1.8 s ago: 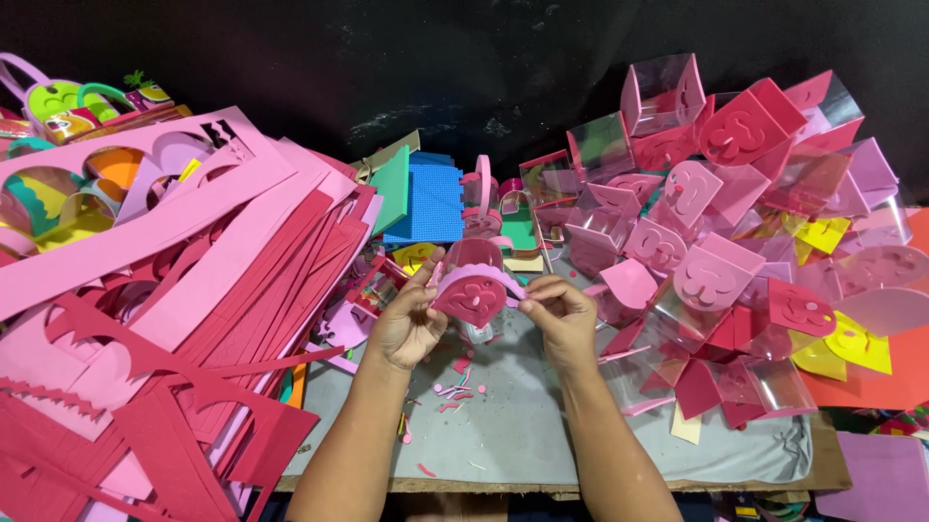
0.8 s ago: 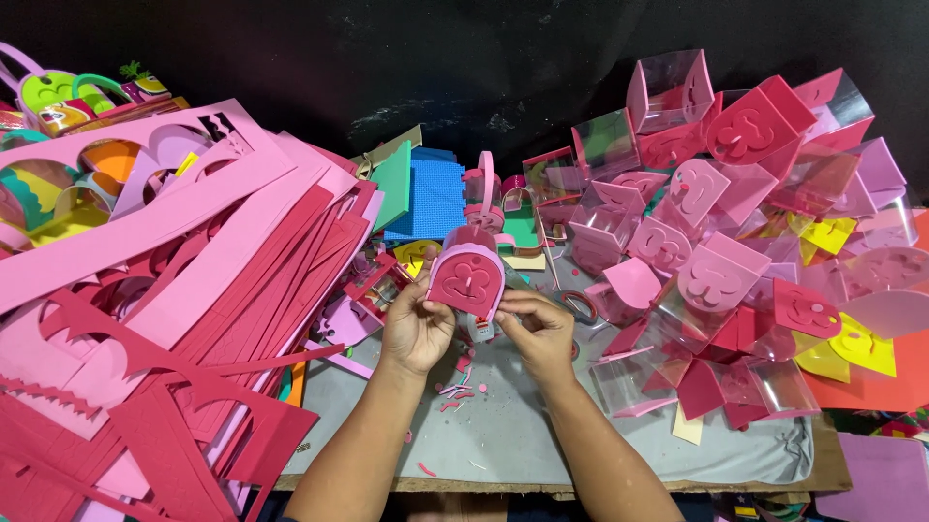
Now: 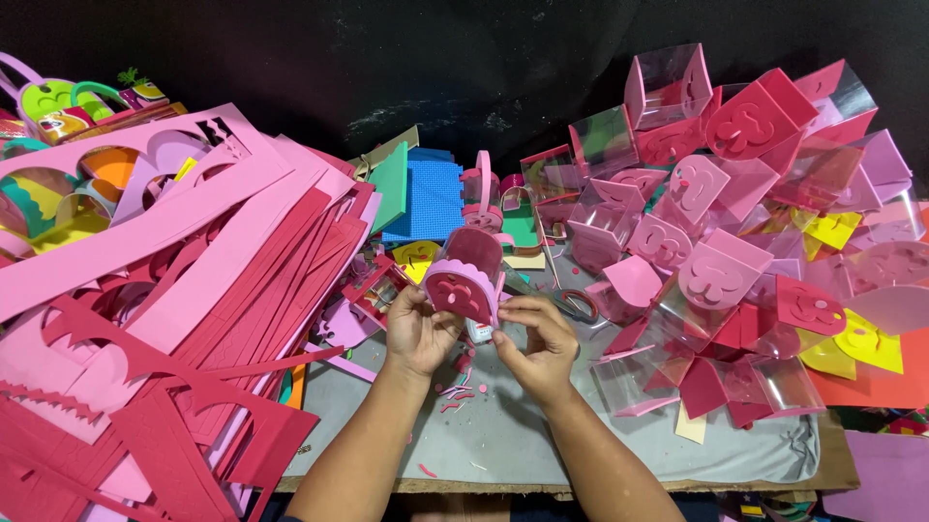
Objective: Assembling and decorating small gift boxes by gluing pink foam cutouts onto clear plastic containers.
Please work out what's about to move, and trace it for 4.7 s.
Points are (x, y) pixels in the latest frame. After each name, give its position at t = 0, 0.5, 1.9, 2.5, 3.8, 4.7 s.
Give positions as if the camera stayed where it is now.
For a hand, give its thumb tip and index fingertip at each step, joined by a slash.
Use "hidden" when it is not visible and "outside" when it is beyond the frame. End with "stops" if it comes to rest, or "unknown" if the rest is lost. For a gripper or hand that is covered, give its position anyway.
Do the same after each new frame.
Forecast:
clear box with red foam face: (467, 277) (467, 264) (478, 266) (371, 222) (549, 268) (421, 277)
light pink scalloped foam strip: (463, 268) (480, 254) (495, 254) (479, 286) (436, 287) (438, 332)
left hand: (427, 291)/(437, 276) (448, 294)/(438, 257) (461, 296)/(447, 262) (432, 284)/(368, 230) (477, 291)/(478, 273) (487, 319)/(492, 307)
right hand: (490, 328)/(500, 314) (509, 297)/(517, 293) (529, 289)/(535, 288) (534, 292)/(538, 288) (502, 298)/(505, 287) (489, 316)/(489, 282)

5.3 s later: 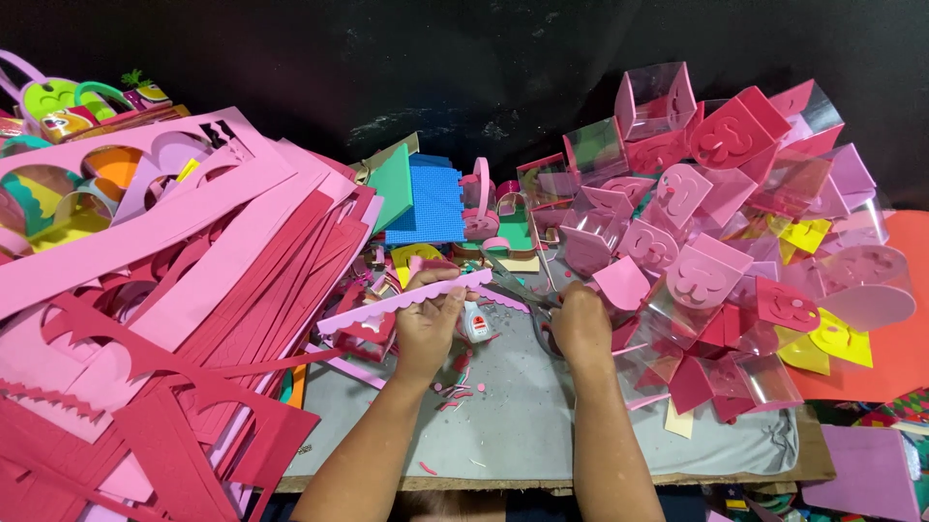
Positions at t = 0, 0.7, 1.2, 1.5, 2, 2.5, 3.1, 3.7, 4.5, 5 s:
light pink scalloped foam strip: (406, 299) (372, 297) (368, 297) (378, 302) (380, 303) (374, 304) (371, 299) (366, 287) (336, 272) (340, 273)
scissors with gray and red handles: (534, 302) (515, 275) (463, 302) (465, 301) (466, 302) (465, 299) (524, 297) (537, 294) (576, 265) (576, 265)
left hand: (461, 287)/(456, 271) (427, 272)/(416, 259) (416, 273)/(406, 261) (425, 275)/(416, 263) (431, 276)/(421, 261) (430, 275)/(421, 260) (420, 273)/(423, 264) (411, 273)/(424, 266) (382, 263)/(389, 254) (385, 266)/(390, 257)
right hand: (558, 315)/(568, 304) (524, 324)/(512, 285) (472, 345)/(471, 337) (468, 342)/(468, 336) (468, 341)/(473, 336) (462, 340)/(472, 338) (524, 344)/(554, 322) (538, 328)/(570, 314) unknown

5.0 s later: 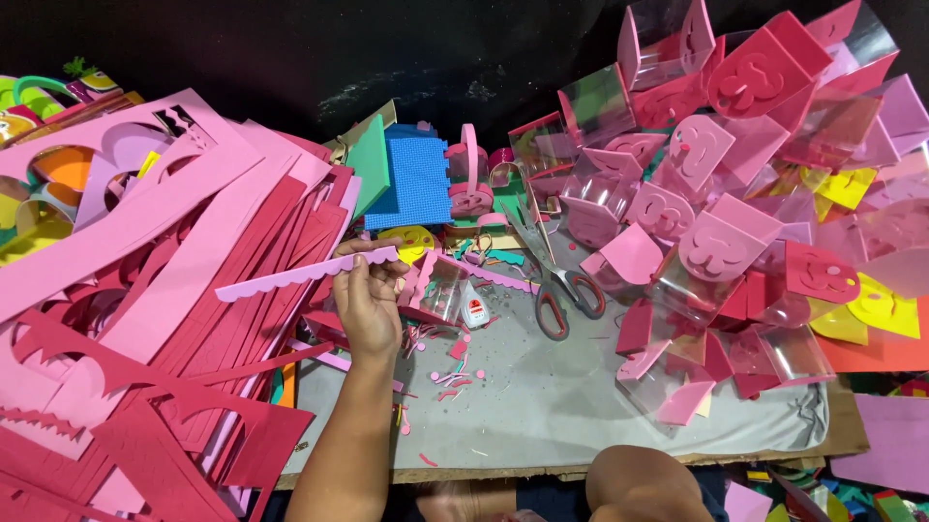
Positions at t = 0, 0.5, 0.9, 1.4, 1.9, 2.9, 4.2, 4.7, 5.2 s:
clear box with red foam face: (436, 289) (436, 289) (437, 289) (438, 290) (431, 262) (459, 263) (400, 245) (474, 280) (495, 288)
light pink scalloped foam strip: (308, 271) (351, 259) (487, 276) (509, 260) (506, 244) (466, 297) (388, 274) (446, 302) (463, 306)
small white glue bottle: (473, 306) (473, 306) (473, 306) (473, 306) (473, 306) hidden (474, 296) (565, 230) (572, 241)
left hand: (357, 260)/(363, 249) (409, 270)/(422, 266) (462, 299)/(465, 299) (440, 279)/(420, 239) (415, 265)/(387, 222) (455, 274)/(464, 277) (355, 255)/(375, 244) (433, 264)/(453, 267) (453, 264)/(475, 275)

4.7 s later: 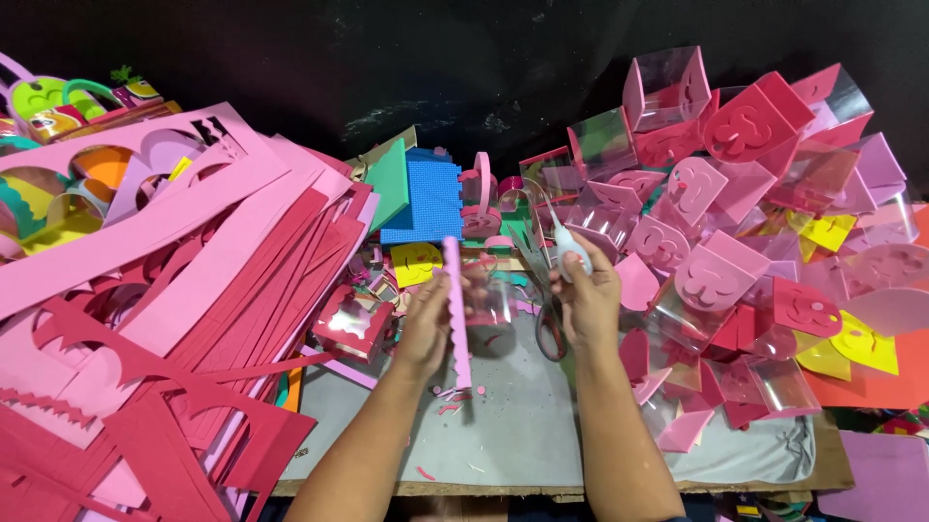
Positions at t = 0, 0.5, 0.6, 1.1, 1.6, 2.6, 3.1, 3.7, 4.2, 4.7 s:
clear box with red foam face: (482, 296) (501, 304) (501, 305) (509, 310) stops
light pink scalloped foam strip: (457, 313) (474, 317) (472, 317) (478, 321) stops
small white glue bottle: (572, 252) (578, 263) (582, 262) (589, 263) (586, 264) (587, 265) (584, 269) (581, 276) stops
left hand: (447, 277)/(466, 281) (467, 277)/(487, 289) (467, 276)/(487, 289) (474, 281)/(490, 296) stops
right hand: (565, 253)/(569, 235) (573, 262)/(584, 253) (576, 262)/(585, 256) (595, 259)/(589, 258) (591, 261)/(585, 258) (590, 261)/(584, 257) (587, 263)/(584, 260) (581, 269)/(579, 264) (589, 270)/(590, 266) (588, 271)/(589, 265)

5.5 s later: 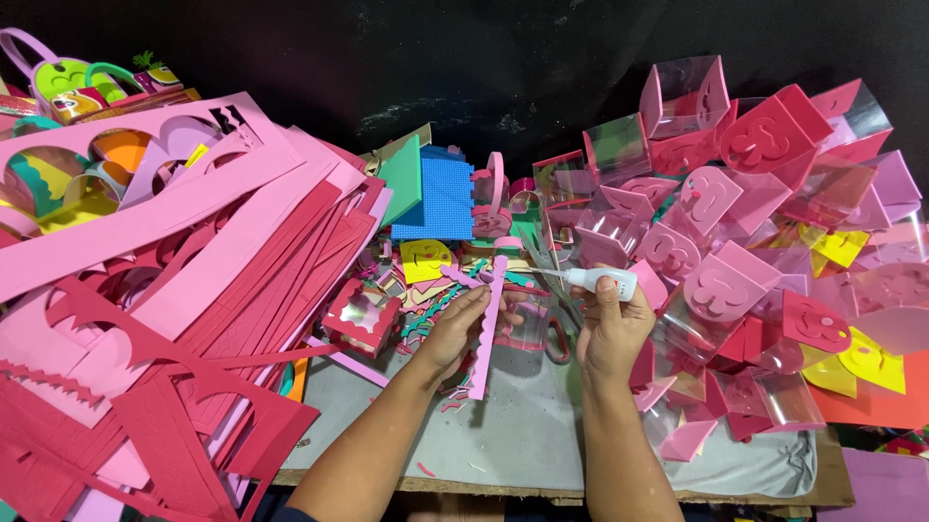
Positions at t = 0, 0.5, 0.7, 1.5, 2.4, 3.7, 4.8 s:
small white glue bottle: (604, 283) (603, 283) (604, 284) (604, 287) (602, 291) (601, 293) (594, 300)
right hand: (604, 278)/(602, 275) (603, 279)/(602, 275) (603, 281)/(602, 274) (603, 284)/(602, 277) (601, 286)/(600, 279) (602, 289)/(602, 282) (592, 294)/(591, 288)

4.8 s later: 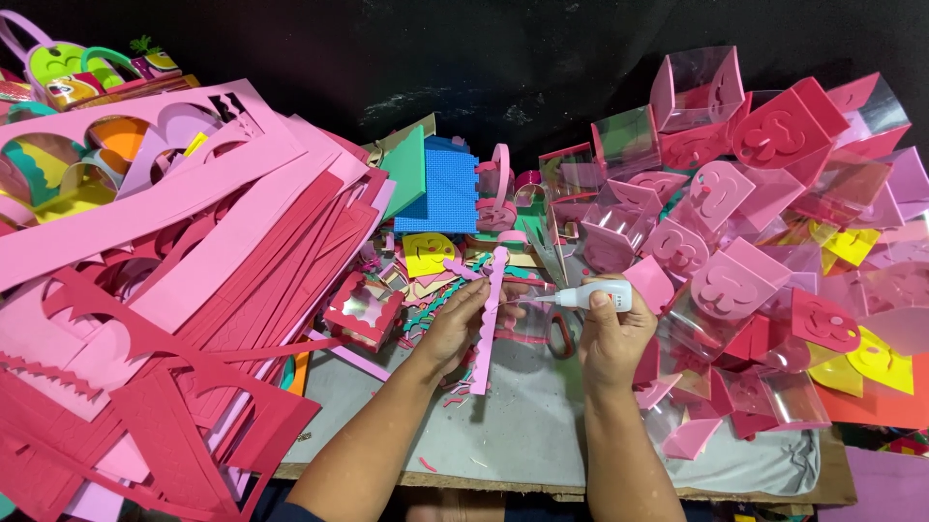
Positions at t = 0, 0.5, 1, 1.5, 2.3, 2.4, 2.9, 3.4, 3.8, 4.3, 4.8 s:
small white glue bottle: (599, 296) (599, 300) (588, 301) (587, 305) (577, 310) (576, 312) (572, 317) (570, 320) (574, 317) (566, 321) (574, 314)
right hand: (597, 290)/(597, 284) (596, 295)/(593, 288) (587, 297)/(581, 292) (583, 302)/(576, 293) (572, 309)/(563, 300) (573, 310)/(563, 303) (567, 317)/(556, 308) (565, 322)/(553, 314) (568, 319)/(556, 310) (561, 323)/(549, 315) (569, 316)/(558, 307)

